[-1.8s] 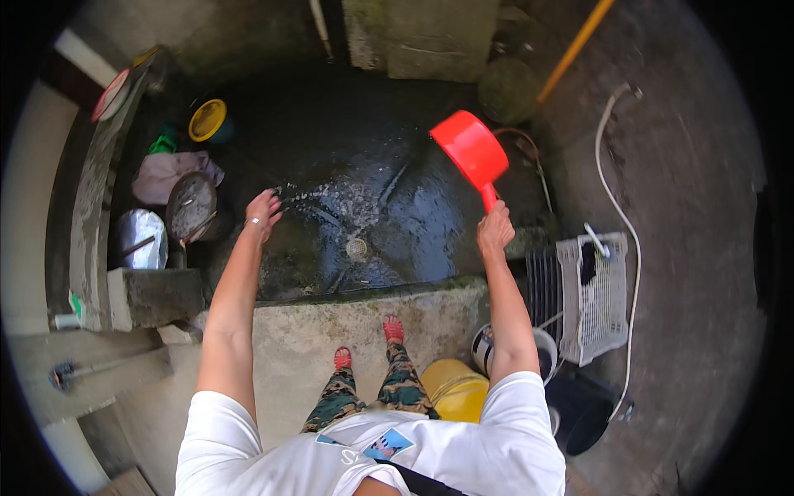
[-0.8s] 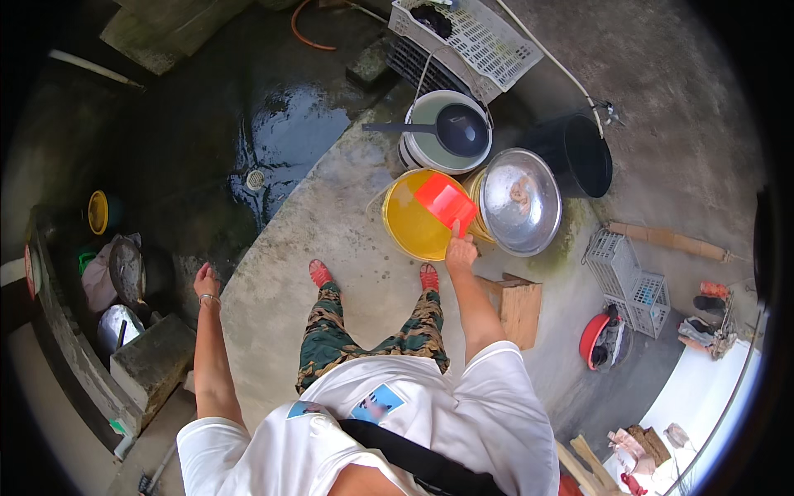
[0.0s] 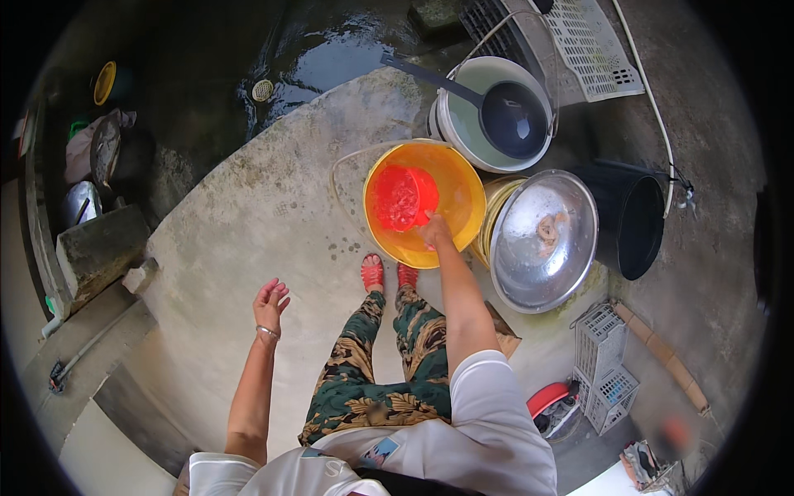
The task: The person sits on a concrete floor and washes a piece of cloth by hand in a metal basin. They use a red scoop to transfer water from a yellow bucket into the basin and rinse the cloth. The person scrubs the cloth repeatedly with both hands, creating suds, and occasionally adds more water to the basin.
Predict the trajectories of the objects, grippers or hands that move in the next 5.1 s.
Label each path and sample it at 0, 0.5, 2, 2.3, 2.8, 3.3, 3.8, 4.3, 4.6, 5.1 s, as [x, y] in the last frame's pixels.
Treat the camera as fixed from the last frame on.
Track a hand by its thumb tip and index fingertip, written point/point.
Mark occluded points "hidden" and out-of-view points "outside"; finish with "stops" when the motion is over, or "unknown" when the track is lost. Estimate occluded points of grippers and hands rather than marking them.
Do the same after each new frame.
red plastic scoop: [404, 198] [408, 189] [417, 206] [425, 210] [603, 74] [595, 69] [587, 52] stops
small beige cloth: [547, 234] [547, 234] [547, 234] [547, 234] [547, 234] [547, 234] [545, 236] [529, 250] [539, 248] [530, 212]
left hand: [275, 287]/[276, 278] [325, 294]/[324, 287] [399, 247]/[404, 235] [399, 258]/[408, 243] [450, 245]/[453, 234] [524, 230]/[526, 225] [529, 232]/[521, 217] [524, 214]/[530, 219] [524, 215]/[527, 219] [500, 196]/[504, 197]
right hand: [421, 226]/[427, 215] [433, 218]/[435, 202] [426, 260]/[439, 236] [461, 273]/[460, 240] [604, 153]/[627, 133] [605, 104]/[612, 102] [545, 210]/[549, 195] [530, 225]/[528, 219] [542, 232]/[537, 228] [542, 197]/[548, 192]

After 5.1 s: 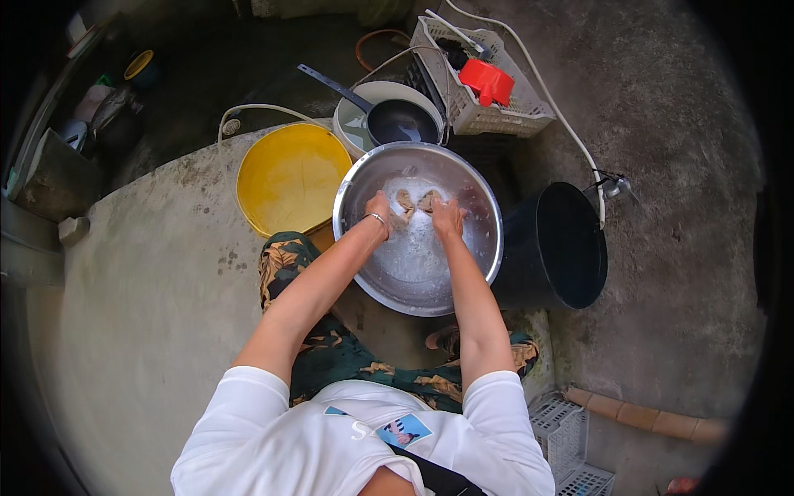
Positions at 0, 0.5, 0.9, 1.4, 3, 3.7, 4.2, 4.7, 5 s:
left hand: [384, 192]/[392, 199] [400, 192]/[407, 198] [410, 183]/[413, 185] [414, 191]/[419, 185] [418, 192]/[430, 205] [409, 194]/[424, 207] [409, 195]/[419, 204] [407, 205]/[404, 215] [407, 195]/[416, 203]
right hand: [436, 200]/[447, 203] [407, 210]/[416, 205] [435, 193]/[435, 197] [442, 196]/[432, 209] [418, 188]/[411, 195] [414, 206]/[412, 217] [442, 196]/[452, 203] [394, 196]/[393, 204] [401, 193]/[400, 201]

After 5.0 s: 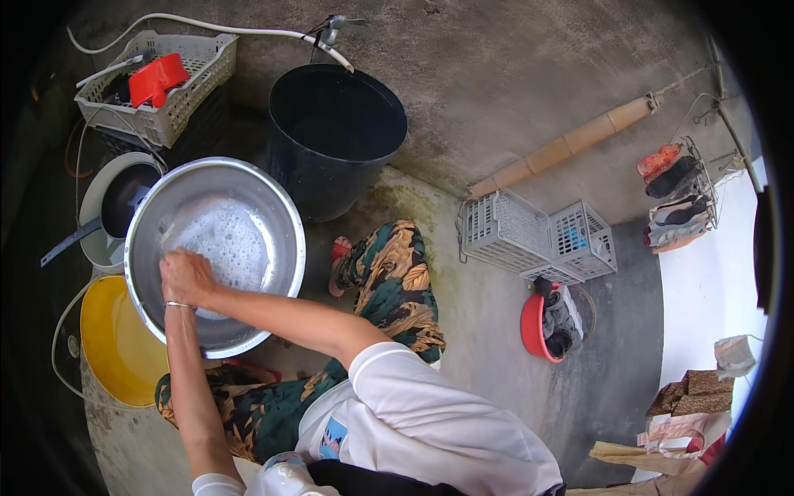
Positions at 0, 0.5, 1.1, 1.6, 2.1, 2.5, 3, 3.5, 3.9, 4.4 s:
small beige cloth: [187, 255] [193, 260] [187, 268] [193, 250] [203, 253] [197, 254] [199, 257] [205, 255] [194, 257] [198, 260]
left hand: [178, 249]/[189, 245] [175, 243]/[194, 240] [178, 246]/[193, 248] [172, 241]/[193, 244] [191, 239]/[199, 247] [184, 241]/[197, 247] [178, 242]/[196, 255] [197, 243]/[202, 254] [181, 242]/[194, 241] [189, 245]/[198, 252]
right hand: [165, 263]/[174, 266] [183, 230]/[186, 246] [178, 260]/[190, 264] [186, 229]/[192, 237] [179, 242]/[190, 249] [182, 235]/[190, 237] [185, 236]/[195, 245] [182, 236]/[189, 242] [182, 240]/[185, 240] [177, 243]/[188, 248]

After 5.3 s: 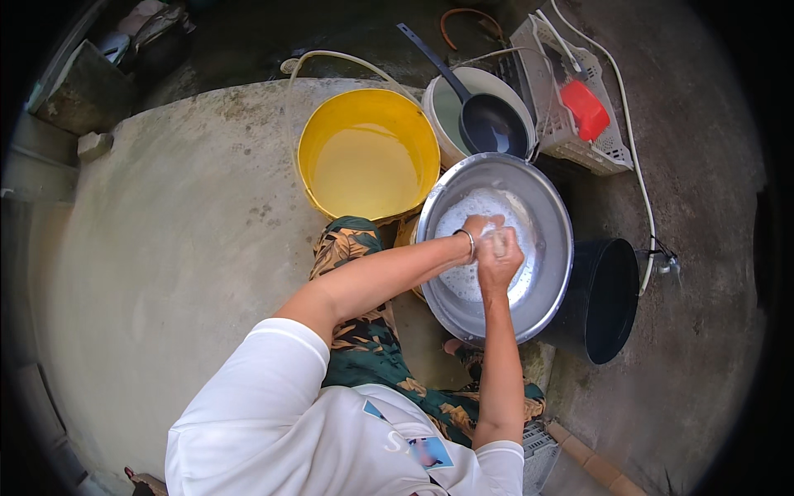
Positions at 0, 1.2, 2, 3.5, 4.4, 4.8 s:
right hand: [494, 237]/[497, 236] [518, 220]/[513, 231] [515, 239]/[509, 238] [508, 217]/[497, 229] [505, 220]/[499, 232] [515, 221]/[503, 229]

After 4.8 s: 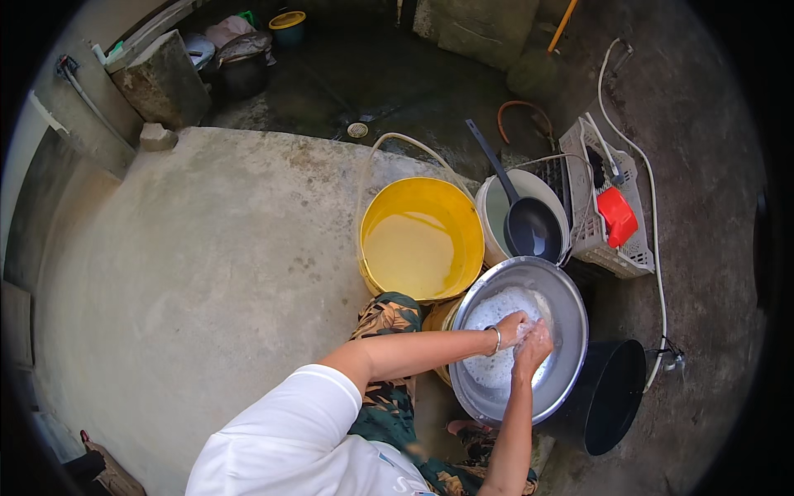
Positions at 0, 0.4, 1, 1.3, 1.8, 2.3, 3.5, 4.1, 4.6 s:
small beige cloth: [526, 330] [523, 319] [528, 345] [517, 314] [530, 338] [519, 342] [519, 343] [514, 334] [518, 346]
left hand: [534, 325]/[532, 331] [531, 313]/[531, 327] [536, 318]/[528, 323] [524, 304]/[520, 318] [543, 328]/[537, 330] [535, 331]/[533, 333] [528, 340]/[518, 349] [528, 327]/[524, 339] [530, 343]/[530, 345]
right hand: [540, 321]/[528, 327] [531, 321]/[524, 333] [537, 321]/[536, 324] [523, 309]/[521, 313] [568, 323]/[548, 315] [543, 325]/[538, 320] [537, 324]/[530, 326] [526, 325]/[521, 330] [544, 323]/[529, 327]

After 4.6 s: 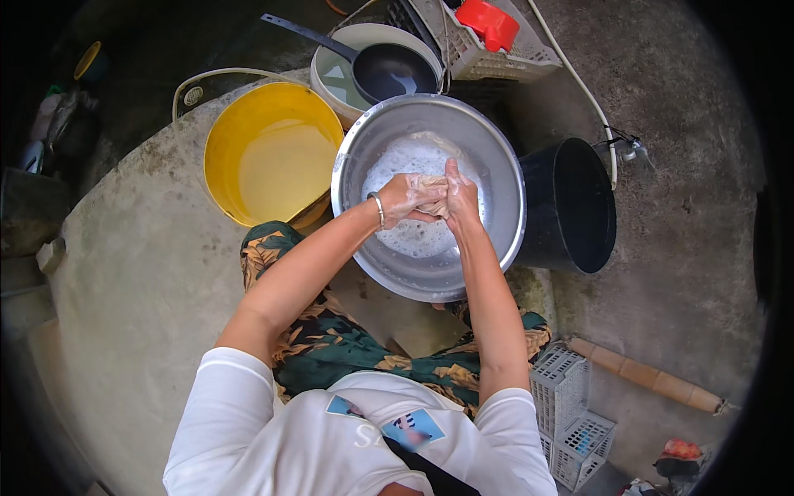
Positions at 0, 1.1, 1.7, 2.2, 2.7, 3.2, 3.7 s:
small beige cloth: [433, 198] [432, 198] [416, 191] [419, 193] [426, 203] [436, 183] [398, 190]
left hand: [442, 190]/[446, 191] [426, 177]/[427, 197] [423, 180]/[425, 193] [422, 164]/[426, 174] [422, 183]/[426, 194] [423, 168]/[433, 173] [412, 164]/[416, 177]
right hand: [450, 160]/[436, 172] [443, 165]/[435, 183] [428, 169]/[425, 190] [434, 172]/[430, 188] [445, 163]/[436, 185] [452, 158]/[446, 162] [411, 175]/[415, 175]

